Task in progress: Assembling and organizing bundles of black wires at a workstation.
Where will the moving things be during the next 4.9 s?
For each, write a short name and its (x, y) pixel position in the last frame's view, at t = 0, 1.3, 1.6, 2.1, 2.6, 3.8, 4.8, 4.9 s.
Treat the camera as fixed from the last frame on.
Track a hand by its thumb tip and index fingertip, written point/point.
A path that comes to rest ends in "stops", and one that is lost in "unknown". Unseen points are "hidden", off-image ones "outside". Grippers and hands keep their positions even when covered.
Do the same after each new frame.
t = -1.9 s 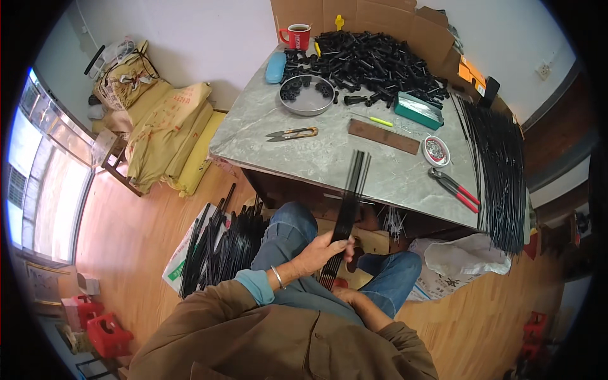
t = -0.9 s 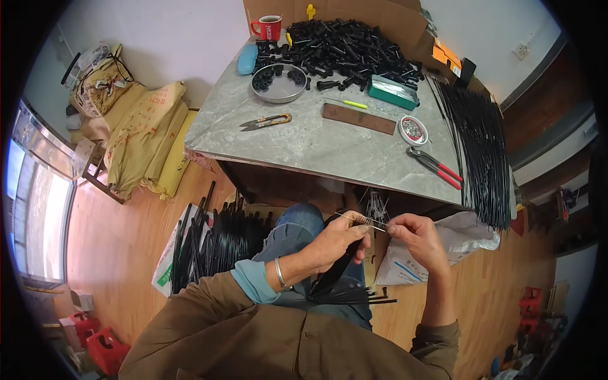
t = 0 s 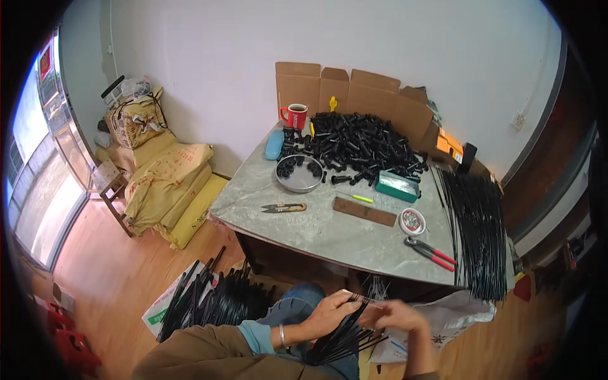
bundle of black wire ribs: (337, 334) (344, 322) (346, 326) (341, 330) (334, 330) stops
black plastic tube fitting: hidden (336, 148) (343, 177) (356, 239) (330, 280) (333, 269) stops
left hand: (356, 302)/(361, 300) (343, 154)/(341, 144) (336, 167)/(336, 165) (360, 252)/(358, 237) (341, 286)/(347, 283) (349, 277)/(351, 273) stops
right hand: (373, 325)/(363, 314) (354, 306)/(342, 302) (354, 307)/(342, 303) (362, 303)/(347, 303) (348, 304)/(338, 305) stops

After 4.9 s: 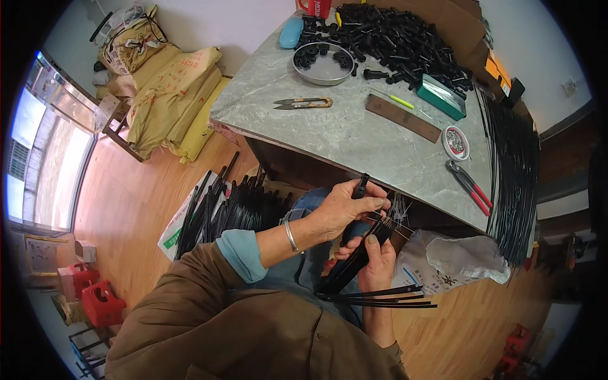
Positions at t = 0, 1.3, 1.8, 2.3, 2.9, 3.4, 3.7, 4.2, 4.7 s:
black plastic tube fitting: (360, 187) (346, 198) (344, 195) (343, 200) (343, 210) (386, 178) (392, 188) (383, 185) (383, 188)
small black plastic hub: hidden (369, 206) (367, 205) (366, 205) (369, 214) (375, 207) (383, 215) (375, 211) (376, 213)
thin silver wire: (391, 223) (382, 221) (378, 214) (375, 216) (377, 227) (379, 222) (384, 222) (375, 216) (377, 217)
left hand: (381, 201)/(382, 195) (365, 219)/(364, 208) (360, 214)/(362, 207) (359, 215)/(362, 208) (363, 222)/(365, 218) (395, 172)/(391, 204) (400, 199)/(400, 199) (390, 197)/(391, 198) (388, 192)/(388, 203)
right hand: (372, 235)/(364, 232) (363, 232)/(359, 226) (356, 231)/(346, 234) (356, 234)/(345, 234) (357, 234)/(359, 231) (359, 229)/(365, 216) (370, 230)/(368, 225) (366, 225)/(364, 223) (369, 225)/(365, 222)

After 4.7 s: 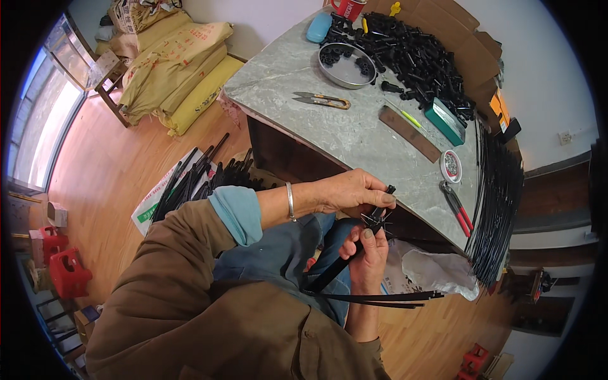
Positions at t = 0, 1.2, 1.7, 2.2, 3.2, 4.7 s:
bundle of black wire ribs: (340, 262) (346, 264) (346, 264) (347, 266) (352, 256) (341, 249)
black plastic tube fitting: (387, 197) (383, 210) (381, 203) (381, 206) (397, 204) (382, 194)
small black plastic hub: (376, 218) (370, 230) (368, 228) (368, 230) hidden hidden
left hand: (392, 201)/(388, 211) (369, 236)/(378, 224) (368, 228)/(376, 219) (368, 231)/(376, 220) (381, 229)/(384, 206) unknown
right hand: (369, 229)/(364, 226) (359, 241)/(351, 236) (358, 237)/(354, 237) (358, 239)/(349, 234) (375, 223)/(375, 214) (366, 226)/(358, 231)

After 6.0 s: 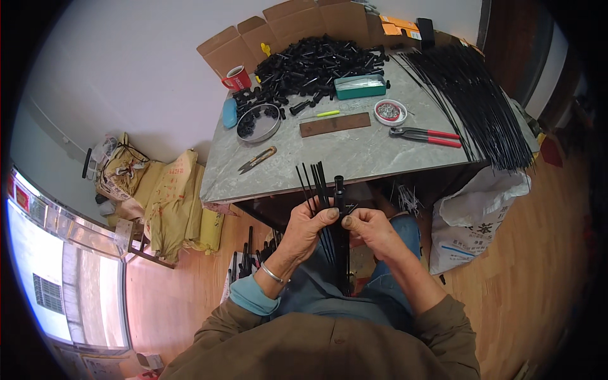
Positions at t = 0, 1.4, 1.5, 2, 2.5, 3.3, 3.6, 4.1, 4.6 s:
bundle of black wire ribs: (337, 247) (332, 244) (333, 244) (331, 241) (332, 238) (324, 237) (325, 229) (329, 234) (330, 232)
black plastic tube fitting: (339, 191) (332, 189) (334, 189) (328, 182) (331, 182) (320, 183) (322, 175) (331, 176) (335, 182)
red-handled pincers: (425, 136) (425, 136) (425, 136) (425, 136) (425, 136) (414, 140) (410, 163) (379, 212) (381, 248)
left hand: (336, 210)/(336, 201) (326, 203)/(348, 212) (329, 203)/(349, 213) (324, 195)/(342, 200) (330, 196)/(344, 199) (322, 195)/(334, 209) (325, 190)/(332, 204) (331, 192)/(341, 205) (337, 201)/(344, 208)
right hand: (341, 218)/(349, 226) (330, 220)/(333, 207) (332, 224)/(336, 211) (334, 212)/(337, 199) (357, 202)/(357, 206) (425, 147)/(430, 141) (415, 178)/(423, 176) (402, 217)/(399, 206) (383, 262)/(383, 256)

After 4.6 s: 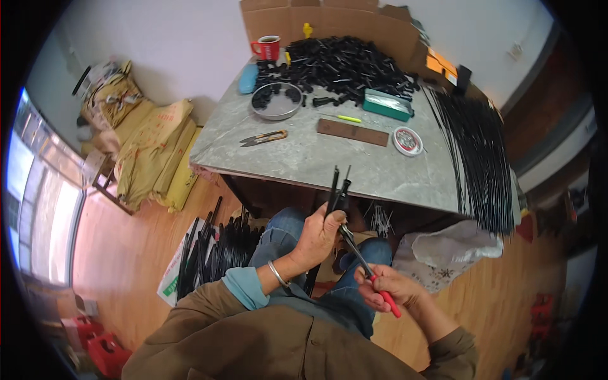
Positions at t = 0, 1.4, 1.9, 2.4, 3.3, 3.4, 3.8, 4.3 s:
red-handled pincers: (367, 269) (365, 259) (364, 260) (363, 267) (377, 249) (381, 246) (372, 244) (355, 252)
left hand: (342, 212)/(341, 219) (322, 213)/(337, 227) (333, 212)/(341, 228) (337, 212)/(347, 236) (334, 205)/(340, 223) (337, 205)/(339, 223) (348, 206)/(339, 223) (340, 199)/(338, 217)
right hand: (364, 282)/(363, 276) (374, 268)/(375, 265) (373, 271)/(373, 260) (363, 283)/(357, 291) (387, 268)/(395, 253) (401, 267)/(405, 247) (392, 262)/(393, 248) (357, 267)/(371, 248)

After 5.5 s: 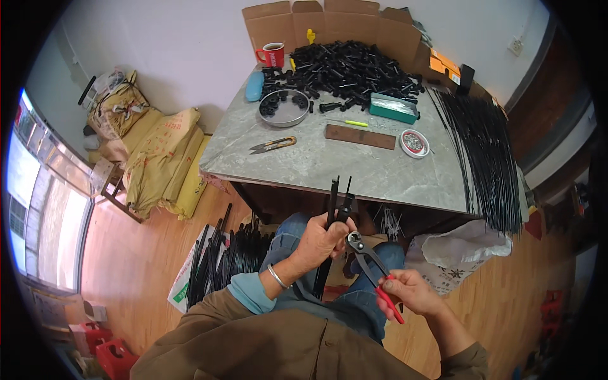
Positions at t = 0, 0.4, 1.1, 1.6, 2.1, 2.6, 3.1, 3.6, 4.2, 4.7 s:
bundle of black wire ribs: (328, 245) (327, 241) (329, 245) (327, 244) (331, 244) (328, 238) (329, 230) (330, 226) (326, 229) (312, 236)
black plastic tube fitting: (347, 205) (342, 199) (347, 205) (348, 206) (354, 205) (348, 199) (342, 180) (344, 182) (339, 186) (323, 190)
red-handled pincers: (374, 273) (382, 259) (378, 272) (373, 272) (375, 271) (365, 270) (413, 138) (410, 131) (422, 138) (362, 200)
left hand: (348, 220)/(353, 232) (342, 214)/(348, 226) (344, 217)/(353, 230) (346, 215)/(355, 233) (347, 212)/(360, 238) (341, 204)/(356, 233) (340, 187)/(352, 204) (342, 189)/(354, 208) (338, 196)/(350, 211) (320, 204)/(333, 206)
right hand: (385, 291)/(386, 286) (387, 279)/(387, 272) (392, 277)/(384, 286) (383, 288)/(371, 294) (382, 286)/(361, 282) (366, 281)/(363, 302) (421, 151)/(426, 149) (418, 140)/(423, 139) (411, 149)/(412, 159) (342, 209)/(337, 217)

